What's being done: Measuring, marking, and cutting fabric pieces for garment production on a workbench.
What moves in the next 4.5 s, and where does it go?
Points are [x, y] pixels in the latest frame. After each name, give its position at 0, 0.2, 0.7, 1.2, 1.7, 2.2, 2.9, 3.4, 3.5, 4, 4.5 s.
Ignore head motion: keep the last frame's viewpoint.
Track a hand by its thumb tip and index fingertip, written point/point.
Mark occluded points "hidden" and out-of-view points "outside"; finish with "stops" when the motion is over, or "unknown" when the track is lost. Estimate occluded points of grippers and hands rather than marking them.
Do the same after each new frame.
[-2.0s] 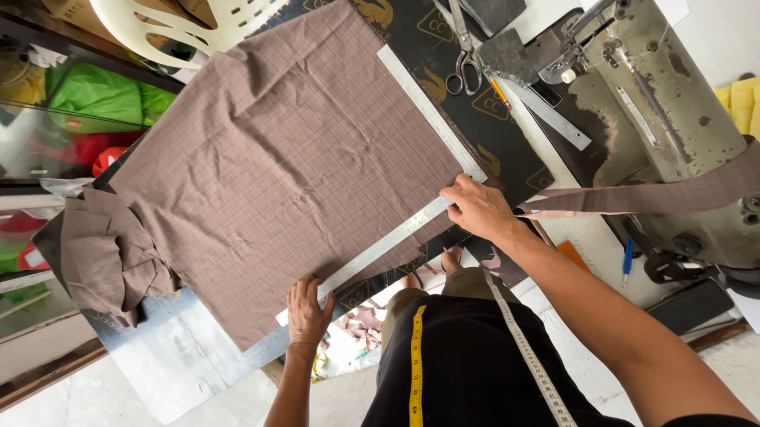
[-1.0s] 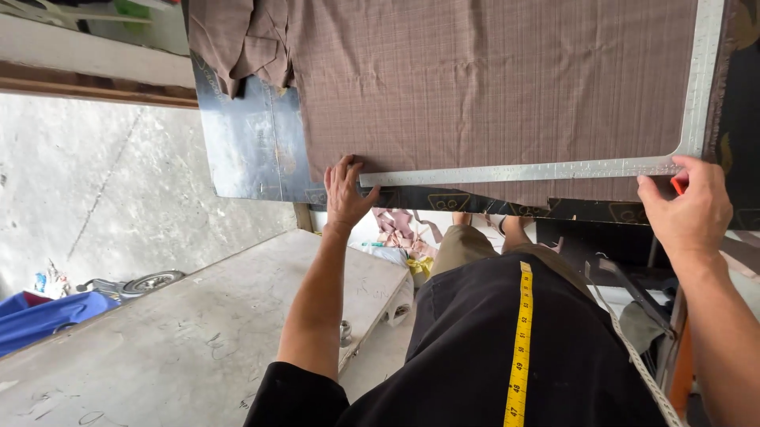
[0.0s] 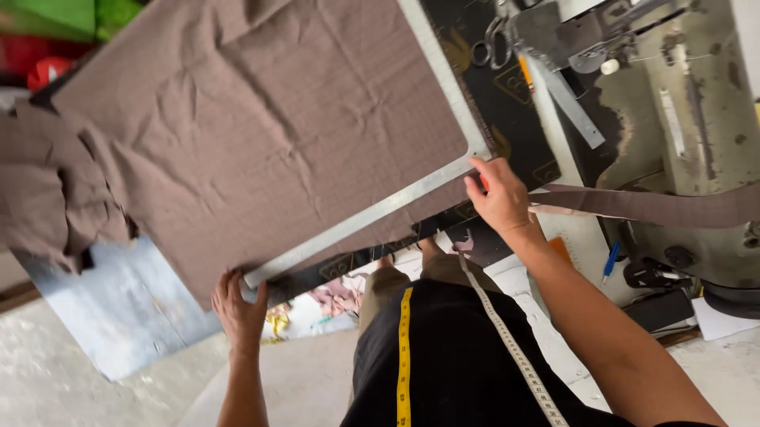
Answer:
orange tailor's chalk: [482, 183] [484, 183] [485, 182] [487, 179] [486, 178] [487, 176] [500, 174] [501, 119] [502, 119] [509, 178] [441, 200]
left hand: [264, 284]/[241, 273] [262, 284]/[241, 272] [263, 284]/[243, 276] [263, 284]/[245, 274] [258, 284]/[242, 274] [255, 280]/[239, 272] [241, 291]/[219, 281] [213, 272]/[194, 261] [212, 272]/[192, 261] [368, 200]/[379, 180] [410, 194]/[452, 170]
right hand: [468, 180]/[472, 162] [471, 177]/[474, 159] [473, 172]/[478, 157] [473, 171]/[478, 156] [468, 171]/[473, 157] [466, 169]/[478, 153] [490, 170]/[490, 148] [478, 123]/[493, 98] [478, 123]/[493, 99] [508, 169]/[513, 165] [442, 199]/[450, 197]

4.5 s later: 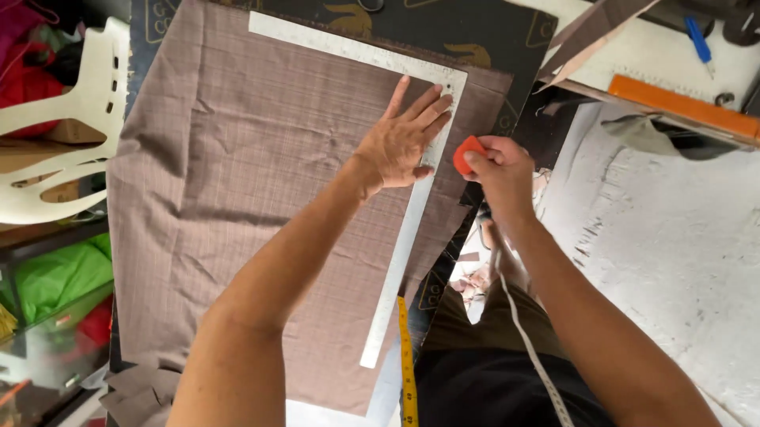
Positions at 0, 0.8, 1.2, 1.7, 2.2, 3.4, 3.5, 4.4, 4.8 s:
orange tailor's chalk: [468, 155] [474, 85] [471, 107] [424, 241] [502, 250] [407, 281] [417, 250] [398, 311] [386, 342]
left hand: [434, 177]/[451, 118] [427, 194]/[450, 118] [424, 190]/[446, 120] [427, 197]/[452, 119] [411, 253]/[427, 225] [379, 321]/[395, 270] [379, 320]/[395, 269] [377, 325]/[386, 294] [373, 345]/[393, 286]
right hand: [468, 154]/[472, 144] [472, 83]/[473, 88] [468, 104]/[477, 105] [425, 234]/[428, 236] [500, 252]/[503, 242] [400, 289]/[410, 295] [410, 258]/[420, 264] [395, 313]/[402, 323] [385, 344]/[389, 356]

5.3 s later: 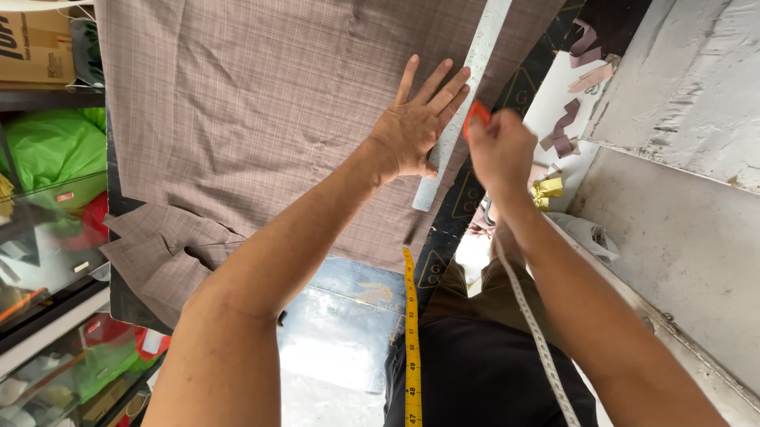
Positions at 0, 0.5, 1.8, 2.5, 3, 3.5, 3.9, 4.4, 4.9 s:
metal L-square ruler: [488, 33] [488, 33] [480, 78] [474, 77] [467, 85] [466, 83] [466, 83] [466, 83] [470, 71]
orange tailor's chalk: [476, 117] [451, 235] [589, 212] [463, 213] [455, 210] [458, 205] [455, 175] [422, 240] [566, 258]
left hand: [433, 183]/[471, 92] [433, 185]/[465, 95] [414, 258]/[392, 249] [431, 201]/[458, 147] [429, 203]/[451, 144] [425, 207]/[450, 146] [419, 215]/[450, 145] [415, 221]/[450, 142] [438, 214]/[436, 153]
right hand: [474, 128]/[480, 144] [450, 236]/[463, 250] [587, 215]/[590, 225] [462, 220]/[464, 222] [454, 215]/[457, 214] [457, 212]/[459, 215] [452, 177]/[457, 183] [418, 246]/[424, 263] [565, 259]/[573, 286]

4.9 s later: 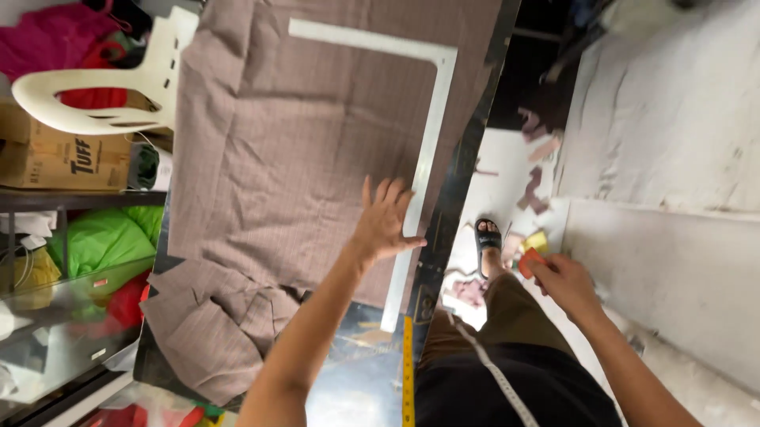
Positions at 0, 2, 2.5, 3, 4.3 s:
metal L-square ruler: [430, 136] hidden hidden hidden outside
yellow and white measuring tape: [496, 374] [496, 374] [496, 374] outside outside
left hand: [423, 243]/[414, 196] outside outside [514, 55]/[507, 81] outside

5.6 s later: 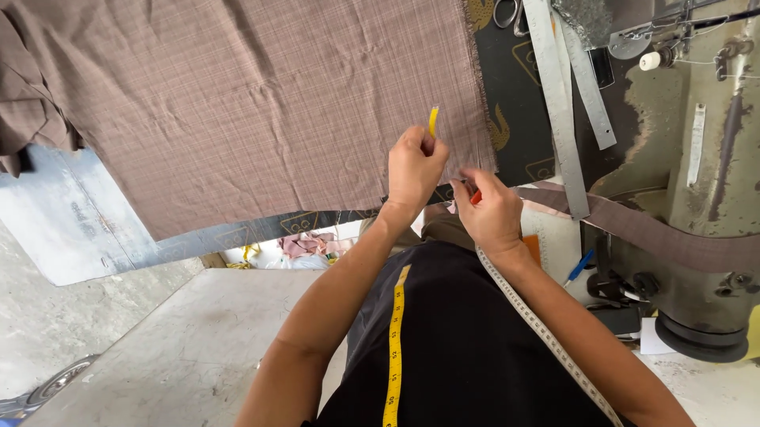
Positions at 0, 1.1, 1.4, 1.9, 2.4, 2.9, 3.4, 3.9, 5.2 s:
orange tailor's chalk: [475, 197] [498, 180] [504, 175] [493, 125] [474, 100] [466, 84] [466, 84] [434, 81] [473, 120]
yellow and white measuring tape: [449, 178] [456, 184] [458, 184] [457, 185] [455, 180] [455, 181] [457, 182] [456, 183] [348, 208]
left hand: [440, 143]/[431, 153] [461, 152]/[447, 116] [461, 153]/[447, 116] [460, 154]/[447, 117] [460, 155]/[448, 117] [459, 154]/[448, 116] [459, 153]/[448, 116] [460, 156]/[446, 110] [358, 191]/[344, 160]
right hand: [450, 182]/[459, 176] [488, 171]/[491, 184] [499, 174]/[493, 155] [485, 128]/[487, 108] [468, 103]/[468, 84] [461, 86]/[459, 75] [461, 85]/[461, 74] [438, 78]/[431, 80] [469, 126]/[473, 113]

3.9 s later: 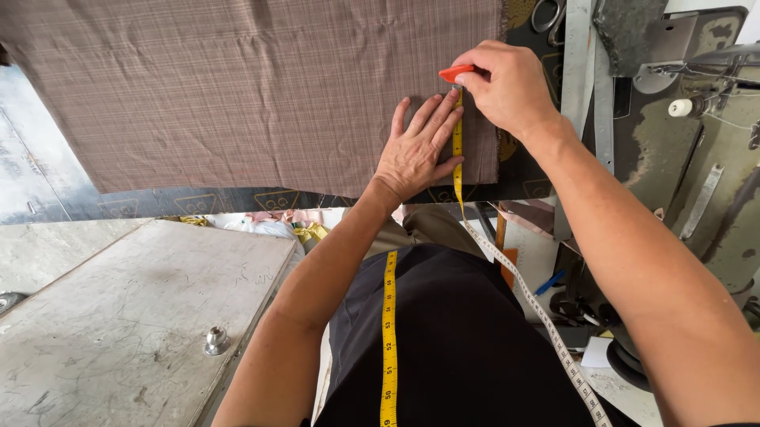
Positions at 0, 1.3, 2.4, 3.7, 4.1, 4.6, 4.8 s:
orange tailor's chalk: [456, 72] [486, 123] [357, 222] [325, 90] [313, 98] [394, 141] [399, 139]
yellow and white measuring tape: [458, 190] [349, 193] [345, 199] [345, 199] [347, 200] [322, 196] [232, 202]
left hand: [463, 157]/[460, 106] [348, 176]/[337, 139] [348, 171]/[343, 127] [347, 170]/[341, 126] [350, 171]/[342, 126] [323, 176]/[309, 132] [234, 183]/[210, 139]
right hand: [461, 70]/[453, 70] [481, 128]/[488, 115] [352, 226]/[350, 218] [328, 93]/[323, 87] [323, 93]/[330, 102] [394, 148]/[395, 136] [399, 141]/[400, 134]

